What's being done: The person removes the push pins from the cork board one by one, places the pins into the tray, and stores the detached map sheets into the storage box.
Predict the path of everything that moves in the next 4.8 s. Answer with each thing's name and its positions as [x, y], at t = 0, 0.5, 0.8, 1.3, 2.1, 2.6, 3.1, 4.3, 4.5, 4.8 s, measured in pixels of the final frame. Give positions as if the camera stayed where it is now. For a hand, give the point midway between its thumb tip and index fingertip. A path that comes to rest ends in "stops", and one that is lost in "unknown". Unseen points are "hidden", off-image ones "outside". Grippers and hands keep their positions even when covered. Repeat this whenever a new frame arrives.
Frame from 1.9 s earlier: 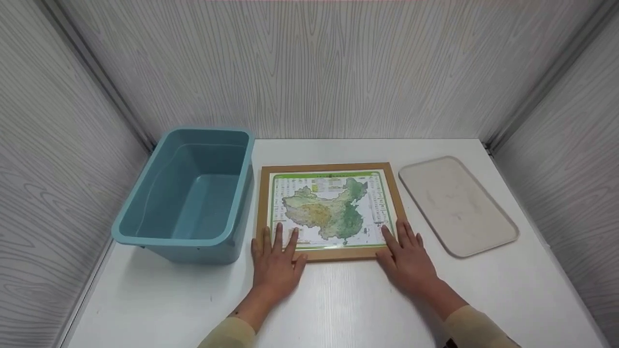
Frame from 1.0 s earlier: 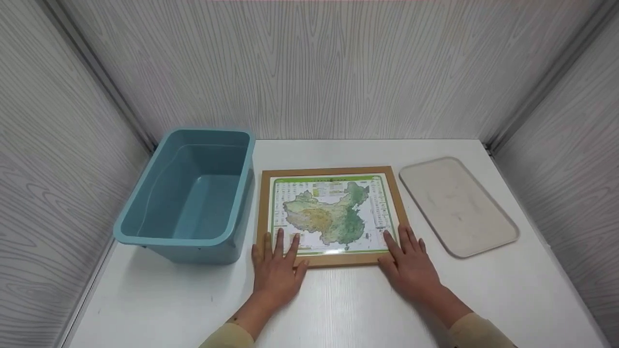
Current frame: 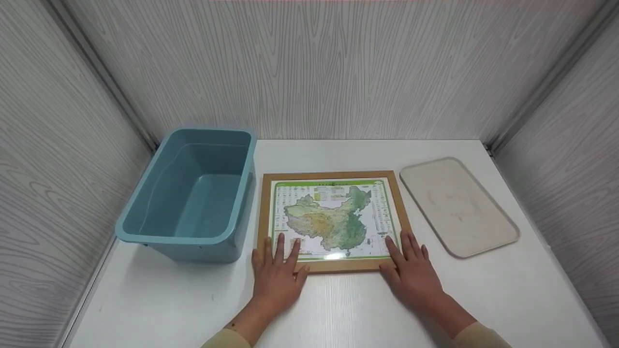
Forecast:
left hand: [300, 248] [301, 244] [307, 229] [310, 229] unknown

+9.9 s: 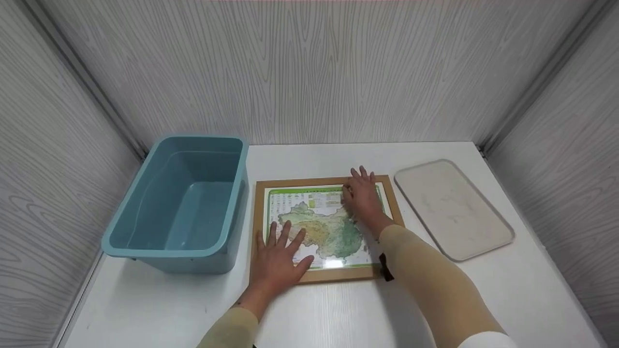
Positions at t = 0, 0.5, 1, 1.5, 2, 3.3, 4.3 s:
small metal push pin: [343, 187] [366, 184] [389, 182] [407, 186] [417, 191] [423, 196] hidden
right hand: [342, 183] [363, 181] [385, 180] [406, 182] [415, 187] [422, 191] [405, 184]

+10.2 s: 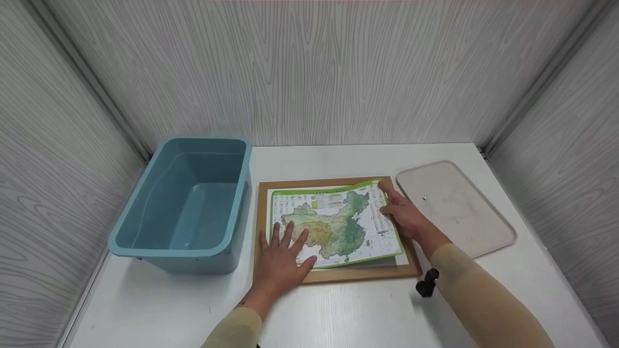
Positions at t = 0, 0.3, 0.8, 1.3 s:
right hand: [374, 191] [375, 191] [379, 190] [386, 187]

